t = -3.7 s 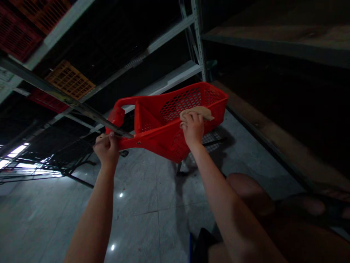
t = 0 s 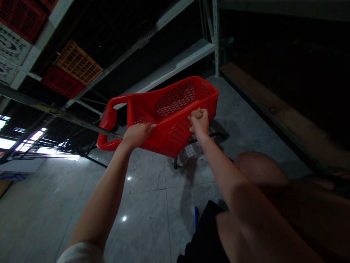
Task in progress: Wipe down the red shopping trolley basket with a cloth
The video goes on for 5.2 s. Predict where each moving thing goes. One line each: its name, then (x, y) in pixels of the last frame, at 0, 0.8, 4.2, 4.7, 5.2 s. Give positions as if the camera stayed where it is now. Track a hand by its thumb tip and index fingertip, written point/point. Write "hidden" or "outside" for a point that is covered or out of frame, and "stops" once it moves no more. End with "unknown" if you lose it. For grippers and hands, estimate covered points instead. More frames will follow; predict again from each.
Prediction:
red shopping trolley: (162, 117) (164, 120) (148, 135) (145, 137) (143, 139)
beige cloth: (196, 115) hidden hidden (188, 128) (173, 135)
left hand: (155, 126)/(151, 131) (164, 128)/(158, 133) (174, 123)/(175, 121) (175, 124)/(178, 123) (171, 128)/(174, 127)

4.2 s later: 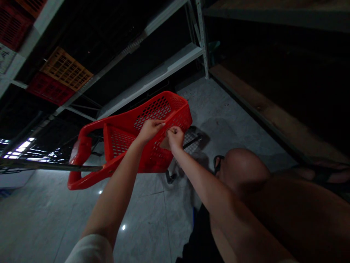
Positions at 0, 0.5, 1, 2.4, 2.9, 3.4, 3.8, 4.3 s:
red shopping trolley: (139, 139) (137, 141) (135, 143) (134, 143) (133, 144) (132, 147) (132, 150) (135, 150)
beige cloth: hidden (179, 130) (165, 137) (168, 141) (182, 130) (180, 129) (189, 125) (195, 114)
left hand: (165, 125)/(166, 123) (166, 126)/(169, 125) (162, 130)/(165, 129) stops

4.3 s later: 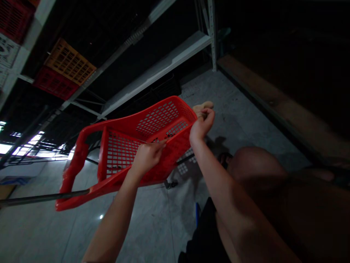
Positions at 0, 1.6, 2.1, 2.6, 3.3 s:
red shopping trolley: (139, 146) hidden (131, 141) (129, 141) (133, 142)
beige cloth: (202, 109) (181, 135) (183, 138) (178, 125) (177, 121)
right hand: (200, 121)/(202, 114) (182, 134)/(182, 133) (182, 140)/(184, 140) (178, 125)/(178, 128) (174, 116)/(176, 119)

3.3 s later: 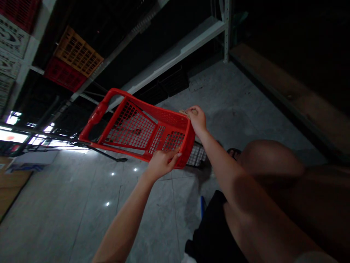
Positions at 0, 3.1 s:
red shopping trolley: (143, 131) (158, 124)
beige cloth: (187, 113) (175, 134)
left hand: (180, 154)/(182, 151) (159, 119)/(172, 122)
right hand: (185, 107)/(186, 110) (177, 129)/(177, 129)

